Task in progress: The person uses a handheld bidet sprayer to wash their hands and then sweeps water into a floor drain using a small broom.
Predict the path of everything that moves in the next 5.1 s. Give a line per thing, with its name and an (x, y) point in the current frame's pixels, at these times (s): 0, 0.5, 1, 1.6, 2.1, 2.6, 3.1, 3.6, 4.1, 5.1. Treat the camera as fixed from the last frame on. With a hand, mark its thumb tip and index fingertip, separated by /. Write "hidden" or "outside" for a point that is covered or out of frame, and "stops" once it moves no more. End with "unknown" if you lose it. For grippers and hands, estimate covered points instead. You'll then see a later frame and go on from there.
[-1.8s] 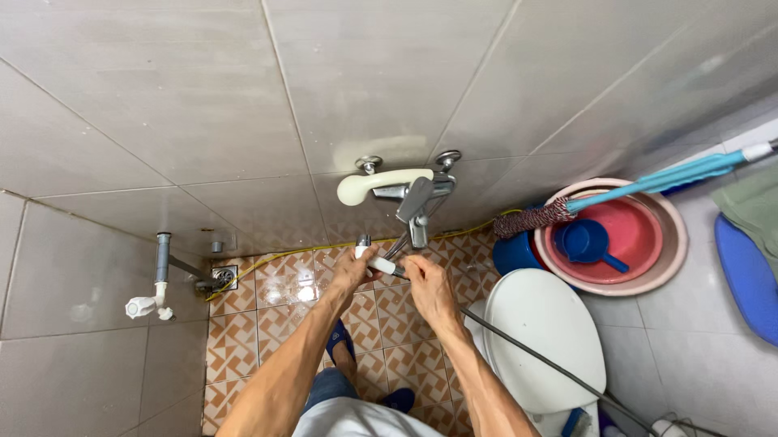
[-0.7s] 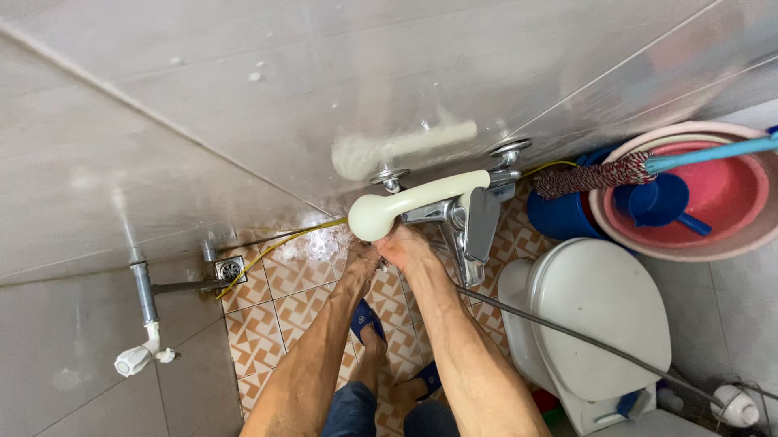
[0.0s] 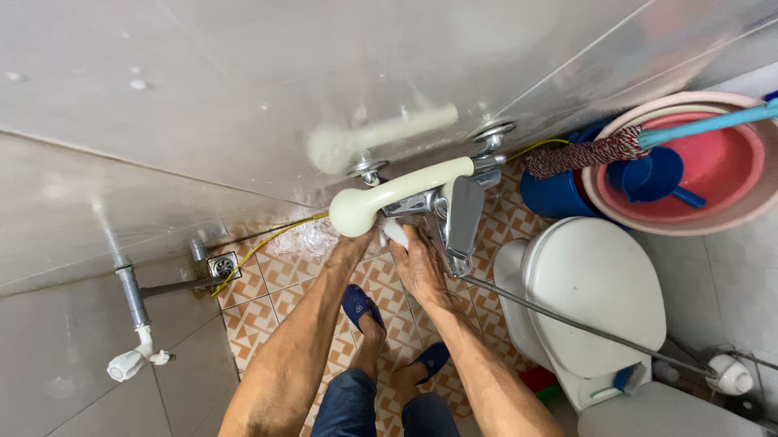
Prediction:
white and chrome bidet sprayer: (394, 232) (394, 229) (382, 231) (377, 229) (373, 228) (448, 316) (529, 405) (551, 428) (517, 421) (479, 385)
chrome faucet lever: (464, 215) (464, 215) (464, 215) (464, 215) (464, 215) (464, 215) (464, 215) (444, 233) (465, 272) (465, 272)
left hand: (373, 195)/(377, 193) (380, 205)/(383, 203) (365, 203)/(368, 202) (366, 211)/(380, 209) (349, 211)/(369, 213) (400, 234)/(411, 257) (425, 259)/(427, 244) (439, 291)/(440, 265) (476, 258)/(491, 274) (344, 215)/(349, 215)
right hand: (395, 244)/(398, 220) (393, 237)/(397, 215) (380, 249)/(388, 221) (379, 233)/(387, 216) (362, 239)/(378, 217) (430, 317)/(439, 316) (502, 399)/(511, 405) (517, 419)/outside (491, 406)/(511, 423) (455, 383)/(471, 392)

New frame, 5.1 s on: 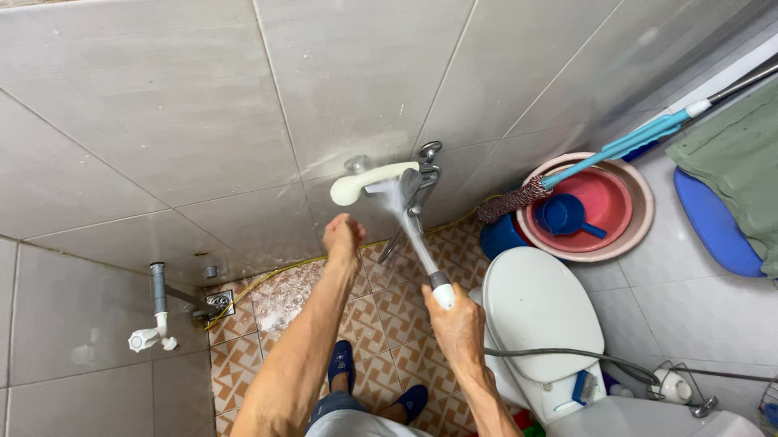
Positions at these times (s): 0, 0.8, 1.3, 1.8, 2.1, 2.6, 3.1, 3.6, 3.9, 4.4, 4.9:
white and chrome bidet sprayer: (442, 291) (436, 289) (482, 290) (457, 301) (476, 311) (477, 318) (499, 274) (506, 230) (473, 262) (457, 259) (608, 193)
cream shower head: (368, 178) (381, 181) (400, 177) (403, 182) (404, 183) (362, 168) stops
chrome faucet lever: (408, 188) (408, 188) (408, 188) (408, 188) (408, 188) (408, 188) (408, 188) (408, 188) (401, 202) (401, 200) (414, 186)
left hand: (347, 213)/(350, 216) (345, 183)/(352, 199) (383, 193)/(380, 175) (393, 202)/(389, 175) (394, 206)/(390, 173) (415, 236)/(423, 237) (408, 230)/(420, 230) (384, 238)/(401, 237) (377, 228)/(382, 234) (367, 211)/(369, 204) (410, 220)/(403, 208)
right hand: (426, 288)/(439, 301) (420, 287)/(430, 300) (465, 287)/(474, 293) (443, 297)/(450, 304) (462, 310)/(468, 315) (460, 315)/(472, 326) (481, 270)/(487, 283) (490, 234)/(497, 245) (462, 269)/(471, 271) (443, 265)/(456, 271) (586, 183)/(590, 205)

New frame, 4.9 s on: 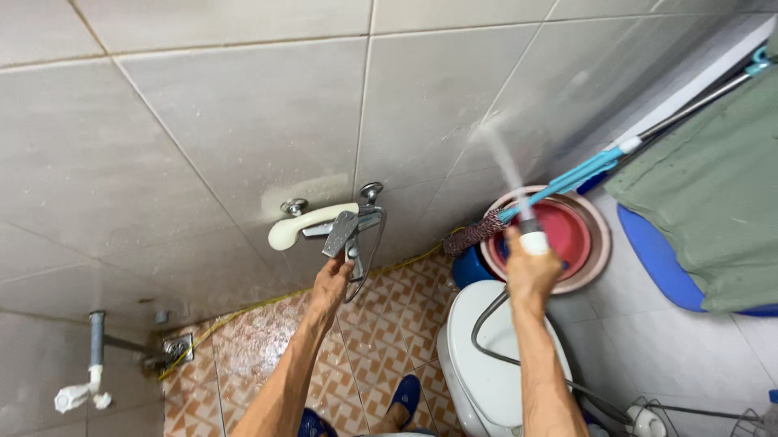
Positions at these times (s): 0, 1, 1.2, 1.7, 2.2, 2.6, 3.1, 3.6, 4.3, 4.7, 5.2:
white and chrome bidet sprayer: (532, 239) (558, 230) (546, 232) (500, 236) (503, 327) (588, 382) (628, 428) outside outside outside outside
left hand: (350, 264)/(346, 251) (341, 233)/(325, 222) (339, 233)/(323, 221) (334, 236)/(322, 223) (358, 281)/(322, 263) (353, 393)/(319, 368) outside/(322, 421) outside/(321, 436) outside outside outside
right hand: (512, 229)/(517, 251) (532, 215)/(530, 233) (523, 217)/(522, 233) (477, 229)/(480, 244) (484, 313)/(488, 330) (555, 357)/(549, 376) (592, 397)/(589, 412) (499, 434)/outside outside outside outside

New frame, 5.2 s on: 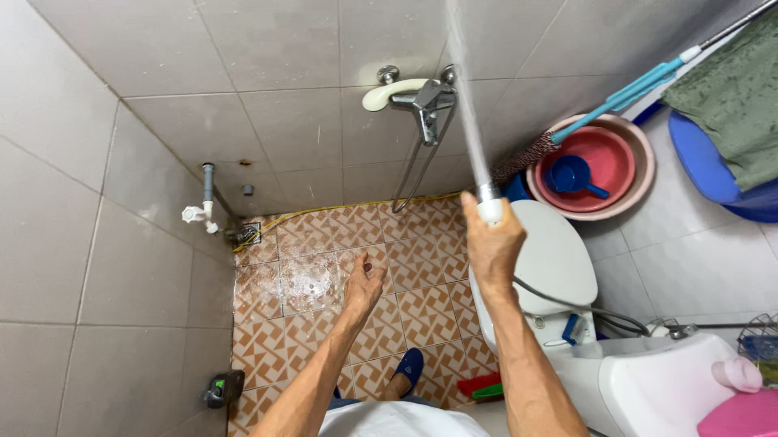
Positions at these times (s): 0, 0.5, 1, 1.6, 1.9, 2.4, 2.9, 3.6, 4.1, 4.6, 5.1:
white and chrome bidet sprayer: (490, 208) (443, 224) (434, 250) (391, 272) (429, 260) (399, 286) (407, 285) (406, 283) (402, 295) (414, 306) (426, 357)
left hand: (382, 268)/(363, 252) (350, 274)/(329, 262) (348, 273)/(329, 261) (349, 273)/(328, 265) (351, 279)/(330, 274) (354, 288)/(335, 282) (364, 290)/(342, 283) (354, 293)/(335, 289) (343, 302)/(323, 300) (327, 311)/(307, 307) (331, 334)/(316, 331)
right hand: (466, 199)/(475, 217) (421, 223)/(431, 234) (410, 242)/(427, 258) (372, 278)/(389, 276) (412, 258)/(420, 266) (382, 285)/(397, 287) (392, 289)/(406, 289) (392, 293)/(408, 295) (378, 307)/(388, 305) (389, 320)/(395, 316) (409, 386)/(410, 371)

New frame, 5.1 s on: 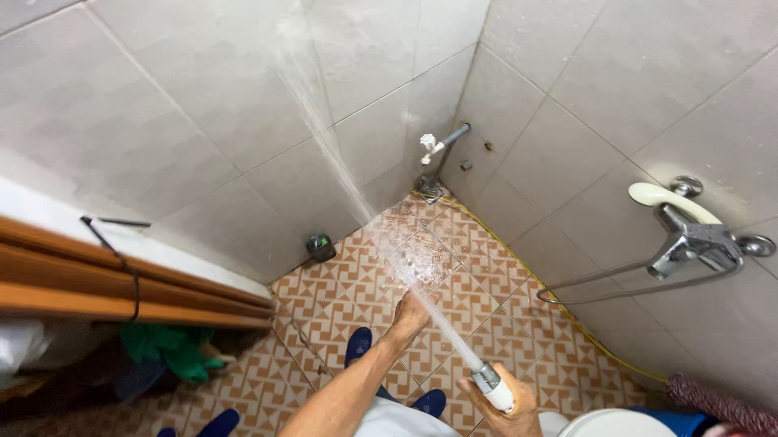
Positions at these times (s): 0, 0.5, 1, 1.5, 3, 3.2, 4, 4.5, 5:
white and chrome bidet sprayer: (496, 390) (425, 392) (471, 362) (458, 359) (489, 303) (499, 306) (493, 309) (492, 302) (498, 287)
left hand: (439, 293)/(428, 280) (334, 309)/(353, 298) (335, 317)/(355, 305) (349, 320)/(367, 316) (416, 228)/(428, 238) (417, 225)/(429, 235) (424, 220)/(435, 228) (456, 218)/(461, 219) (422, 190)/(428, 185)
right hand: (462, 386)/(473, 381) (398, 401)/(407, 392) (450, 359)/(455, 365) (441, 359)/(447, 364) (476, 296)/(483, 308) (479, 296)/(483, 312) (475, 299)/(479, 312) (476, 291)/(485, 304) (480, 278)/(488, 284)

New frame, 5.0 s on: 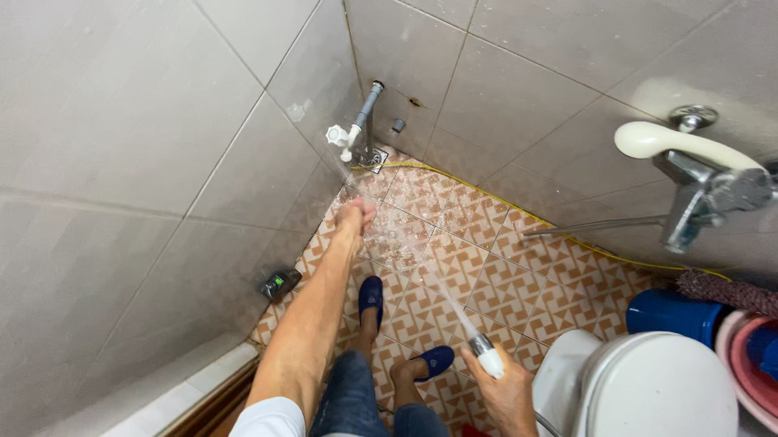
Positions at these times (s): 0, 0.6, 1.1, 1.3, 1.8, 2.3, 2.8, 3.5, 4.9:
white and chrome bidet sprayer: (489, 358) (481, 337) (476, 337) (474, 336) (485, 332) (504, 340) (495, 373) (531, 411) outside
left hand: (359, 210)/(365, 200) (337, 138)/(318, 129) (334, 140)/(307, 132) (359, 159)/(366, 161) (376, 185)/(386, 184) (378, 214)/(384, 217) (422, 241)/(430, 241) (506, 301)/(515, 302) (553, 408)/(549, 410)
right hand: (463, 354)/(475, 353) (456, 332)/(462, 329) (453, 333)/(459, 331) (452, 331)/(457, 328) (461, 326)/(468, 323) (481, 325)/(487, 334) (480, 362)/(488, 371) (517, 394)/(517, 396) outside

